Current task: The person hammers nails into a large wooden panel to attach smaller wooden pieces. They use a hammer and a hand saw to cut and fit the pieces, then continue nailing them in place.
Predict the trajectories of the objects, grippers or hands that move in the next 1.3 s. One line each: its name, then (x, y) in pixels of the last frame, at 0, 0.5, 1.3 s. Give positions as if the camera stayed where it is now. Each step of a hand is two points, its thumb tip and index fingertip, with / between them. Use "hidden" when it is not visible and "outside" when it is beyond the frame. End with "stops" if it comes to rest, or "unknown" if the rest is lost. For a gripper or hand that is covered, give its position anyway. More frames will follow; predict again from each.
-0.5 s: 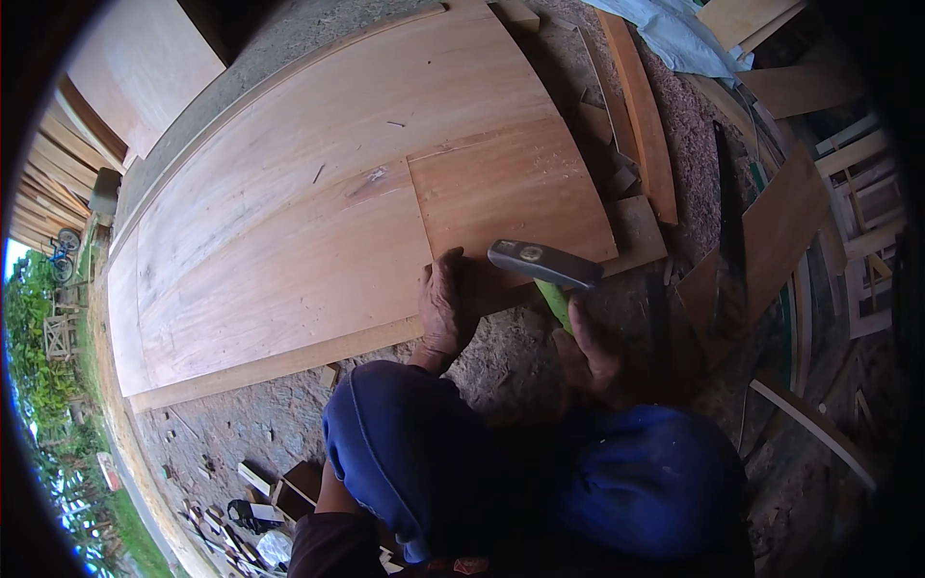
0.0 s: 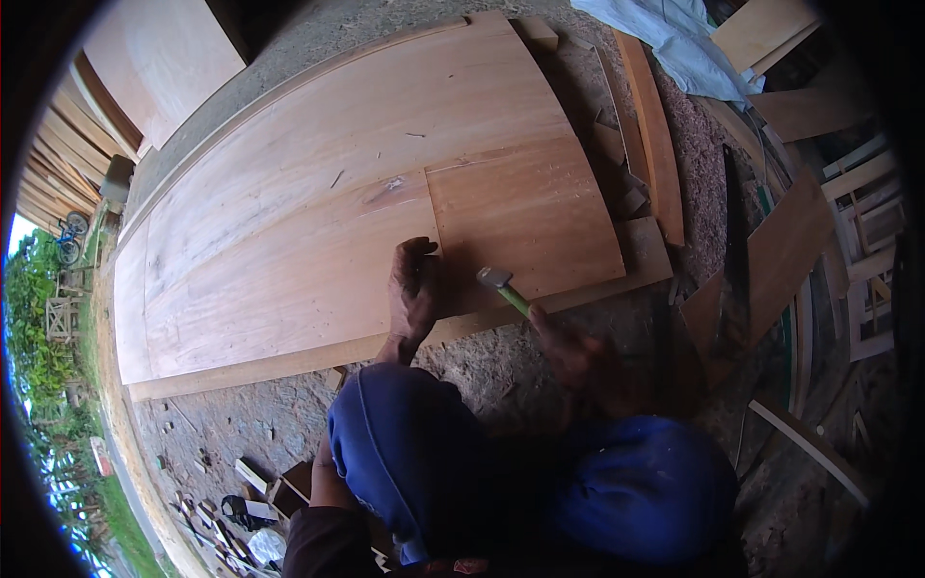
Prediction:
hammer with green handle: (507, 292) (573, 356) hidden
small metal nail: (416, 134) (416, 134) (461, 123)
left hand: (430, 268)/(428, 248) (346, 189)/(344, 190) (342, 325)/(351, 323)
right hand: (556, 352)/(538, 314) (578, 362)/(571, 331) (458, 139)/(458, 134)

